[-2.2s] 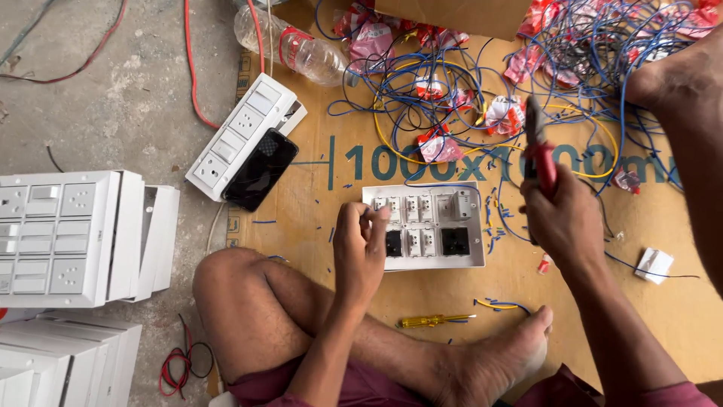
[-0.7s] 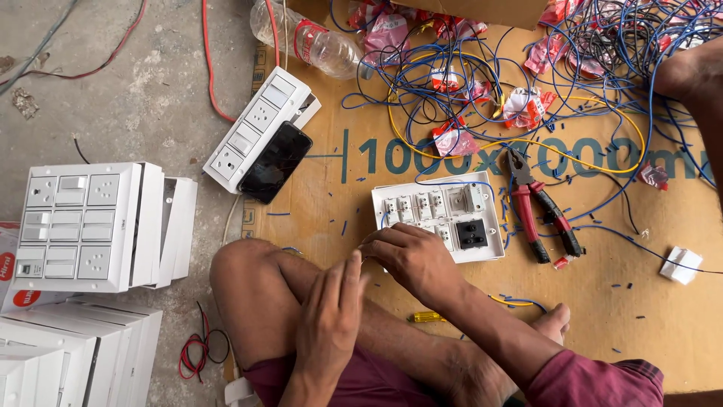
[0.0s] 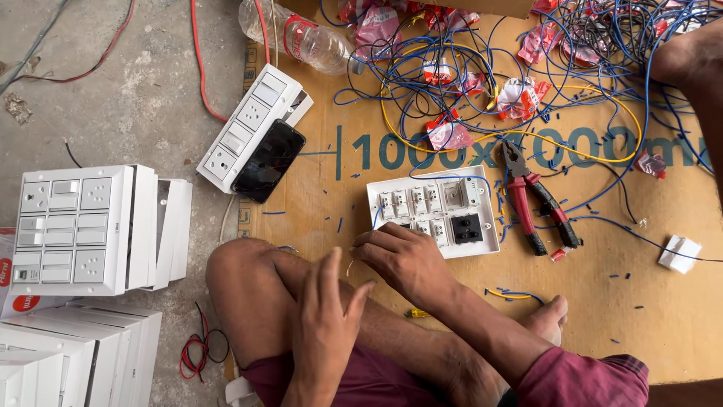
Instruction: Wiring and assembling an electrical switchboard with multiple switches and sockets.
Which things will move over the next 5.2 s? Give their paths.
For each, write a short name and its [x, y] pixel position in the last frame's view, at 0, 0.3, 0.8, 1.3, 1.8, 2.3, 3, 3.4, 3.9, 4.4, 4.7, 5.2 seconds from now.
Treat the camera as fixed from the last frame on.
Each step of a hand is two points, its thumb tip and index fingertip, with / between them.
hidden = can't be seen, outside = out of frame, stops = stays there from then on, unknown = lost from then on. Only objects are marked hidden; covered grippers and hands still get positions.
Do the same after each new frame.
yellow screwdriver: [417, 313] [417, 313] [417, 313] [417, 313] [417, 313] [417, 313] [402, 292] [382, 223] [351, 226] [313, 239] [317, 238] [302, 237]
open white switchboard panel: [433, 214] [433, 214] [433, 214] [433, 214] [433, 214] [433, 214] [420, 213] stops
short blue wire with stripped end: [374, 223] [374, 222] [375, 221] [377, 218] [377, 215] [396, 211] [377, 212] [391, 218] stops
left hand: [367, 283]/[330, 252] [354, 274]/[348, 272] [351, 275]/[346, 257] [351, 260]/[344, 275] [348, 253]/[344, 275] [379, 231]/[375, 208] [403, 230]/[401, 228] [394, 224]/[394, 220] stops
right hand: [369, 264]/[362, 253] [369, 261]/[360, 250] [369, 260]/[359, 250] [365, 255]/[365, 245] [365, 254]/[366, 247] [409, 225]/[413, 222] [431, 303]/[425, 292] [452, 226]/[460, 202] [433, 230]/[428, 212] [416, 240]/[398, 216] [420, 236]/[406, 213] [415, 241]/[398, 206]

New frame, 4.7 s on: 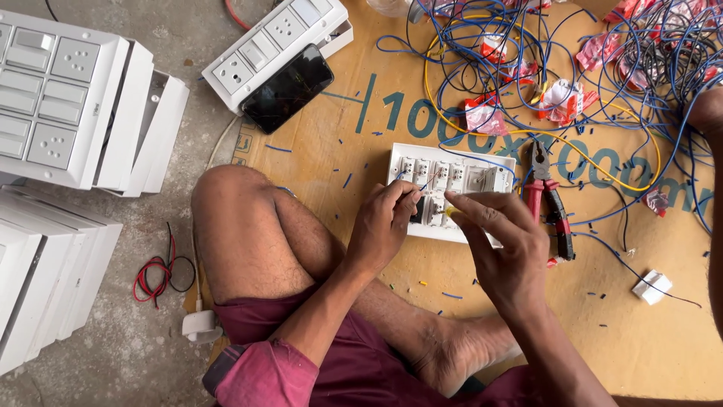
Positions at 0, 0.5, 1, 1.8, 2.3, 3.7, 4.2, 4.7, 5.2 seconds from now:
yellow screwdriver: [450, 210] [455, 208] [461, 208] [462, 207] [464, 206] [485, 212] [471, 218] [491, 216] [492, 219]
right hand: [456, 219]/[452, 192] [453, 224]/[453, 183] [474, 212]/[466, 179] [450, 224]/[456, 188] [471, 209]/[460, 180] [486, 215]/[489, 193] [469, 224]/[462, 203] [469, 212]/[482, 182] [466, 223]/[471, 186]

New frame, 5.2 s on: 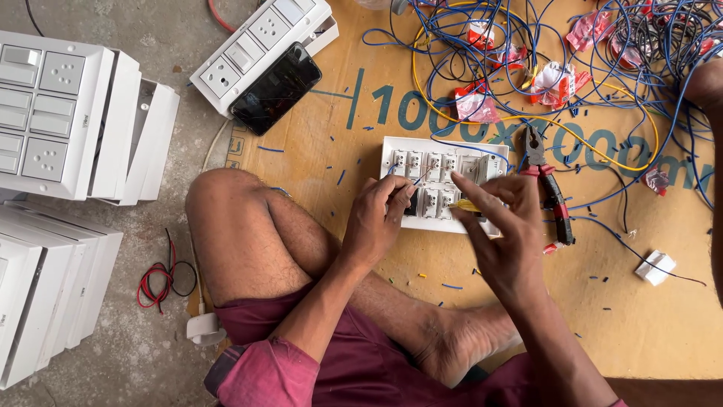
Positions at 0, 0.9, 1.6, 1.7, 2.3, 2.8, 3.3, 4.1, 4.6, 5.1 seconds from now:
yellow screwdriver: [465, 205] [464, 200] [470, 199] [472, 198] [467, 203] [475, 200] stops
short blue wire with stripped end: [416, 181] [416, 182] [419, 181] [419, 182] [419, 182] [390, 172] stops
left hand: [415, 188]/[411, 190] [416, 191]/[413, 190] [417, 191]/[414, 191] [417, 191]/[414, 192] [418, 191]/[414, 191] [403, 204]/[408, 195] [397, 209]/[404, 199] [402, 211]/[407, 199] [405, 210]/[412, 200] [410, 204]/[410, 202]
right hand: [457, 213]/[459, 176] [467, 209]/[464, 175] [470, 207]/[475, 176] [489, 201]/[481, 173] [477, 205]/[472, 185] [480, 205]/[482, 180] [485, 202]/[482, 180] stops

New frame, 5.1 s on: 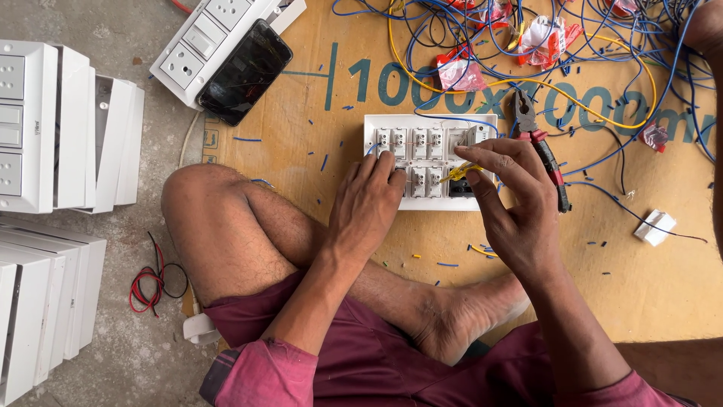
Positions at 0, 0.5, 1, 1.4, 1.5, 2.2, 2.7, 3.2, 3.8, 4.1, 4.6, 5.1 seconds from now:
yellow screwdriver: [459, 172] [462, 173] [465, 172] [465, 173] [464, 174] [459, 176] [468, 186] [448, 179] [450, 182] [459, 179] [465, 180] [472, 180]
left hand: [393, 184]/[392, 183] [401, 181]/[400, 180] [413, 189]/[405, 182] stops
right hand: [469, 175]/[463, 149] [474, 173]/[469, 147] [477, 174]/[470, 149] [478, 178]/[468, 149] [476, 178]/[465, 152] [464, 182]/[458, 140] [454, 187]/[453, 164] [452, 191]/[440, 144] [439, 186]/[435, 146] [449, 184]/[449, 155] [461, 193]/[432, 163] [451, 183]/[477, 161]

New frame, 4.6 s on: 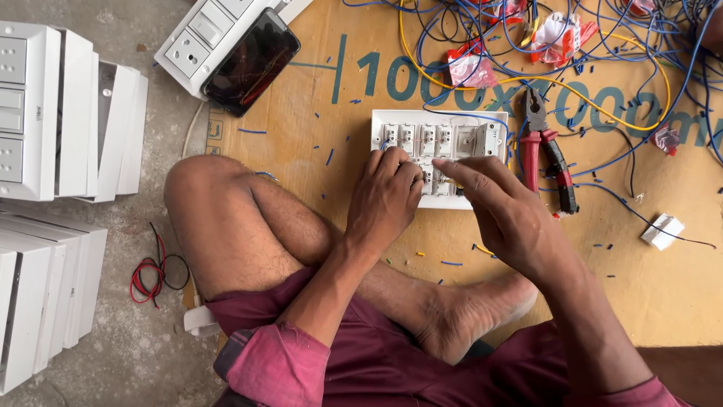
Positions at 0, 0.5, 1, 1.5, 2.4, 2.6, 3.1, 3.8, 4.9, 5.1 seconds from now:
yellow screwdriver: [474, 179] [479, 179] [462, 180] [457, 186] [451, 181] [432, 186] [430, 188] [431, 183] [440, 182] [445, 182]
right hand: [469, 193]/[440, 162] [458, 181]/[485, 160] [463, 193]/[448, 149] [457, 189]/[458, 177] [441, 185]/[454, 155] [433, 196]/[431, 147] [428, 196]/[426, 157] [431, 188]/[424, 156] [441, 191]/[432, 138] [437, 190]/[438, 145]

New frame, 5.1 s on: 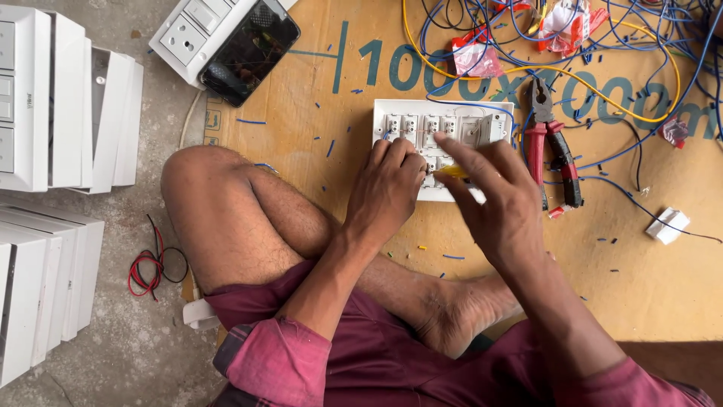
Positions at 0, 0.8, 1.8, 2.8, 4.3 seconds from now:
yellow screwdriver: [451, 172] [445, 168] [496, 165] [521, 240] [521, 240]
left hand: [423, 174]/[419, 170] [421, 175]/[418, 168] [418, 175]/[417, 166] [479, 153]/[474, 117] [455, 186]/[465, 177]
right hand: [442, 180]/[443, 133] [427, 170]/[449, 154] [475, 156]/[514, 141] [508, 173]/[521, 152] [477, 190]/[475, 184]

